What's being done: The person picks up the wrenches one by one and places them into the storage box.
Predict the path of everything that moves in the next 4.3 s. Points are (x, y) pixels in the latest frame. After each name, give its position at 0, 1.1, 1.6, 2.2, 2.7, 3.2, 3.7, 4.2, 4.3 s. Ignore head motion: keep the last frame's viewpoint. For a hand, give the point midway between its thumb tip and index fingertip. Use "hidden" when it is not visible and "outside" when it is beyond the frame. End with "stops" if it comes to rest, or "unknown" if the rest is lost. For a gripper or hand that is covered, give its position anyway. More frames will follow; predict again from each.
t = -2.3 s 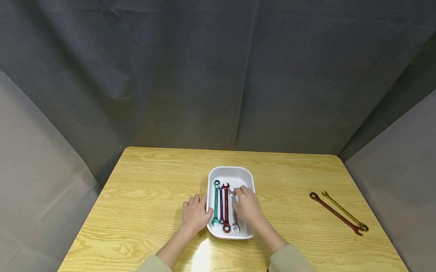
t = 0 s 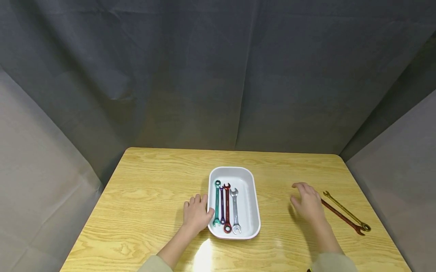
right hand: (296, 190) (315, 195) (322, 198) (330, 203) (330, 204) (333, 205) stops

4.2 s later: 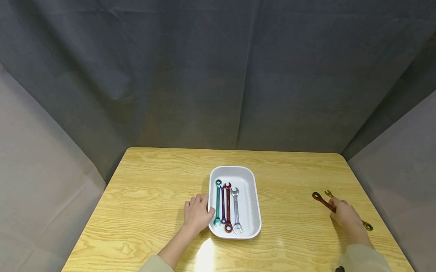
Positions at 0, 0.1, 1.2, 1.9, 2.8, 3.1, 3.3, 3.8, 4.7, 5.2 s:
large reddish-orange wrench: (339, 213) (339, 213) (339, 215) (334, 212) (323, 207) (317, 207) (314, 206) (305, 205) (291, 204) (282, 202)
right hand: (334, 207) (334, 207) (336, 209) (330, 207) (321, 201) (316, 201) (313, 201) (305, 200) (292, 197) (283, 194)

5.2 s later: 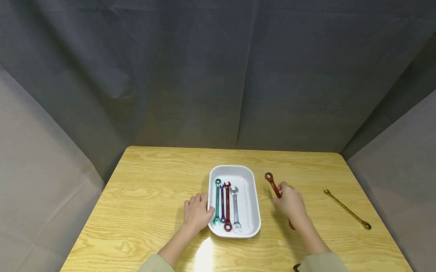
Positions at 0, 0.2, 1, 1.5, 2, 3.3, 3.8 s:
large reddish-orange wrench: (281, 201) (277, 199) (263, 195) (256, 192) (250, 191) (242, 197) (241, 199)
right hand: (282, 193) (278, 193) (265, 188) (258, 186) (253, 185) (246, 189) (246, 190)

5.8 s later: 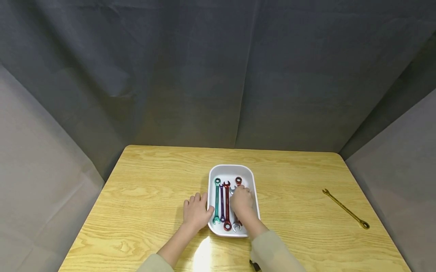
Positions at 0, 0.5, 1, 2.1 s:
right hand: (243, 192) (241, 190) (242, 189) (276, 185)

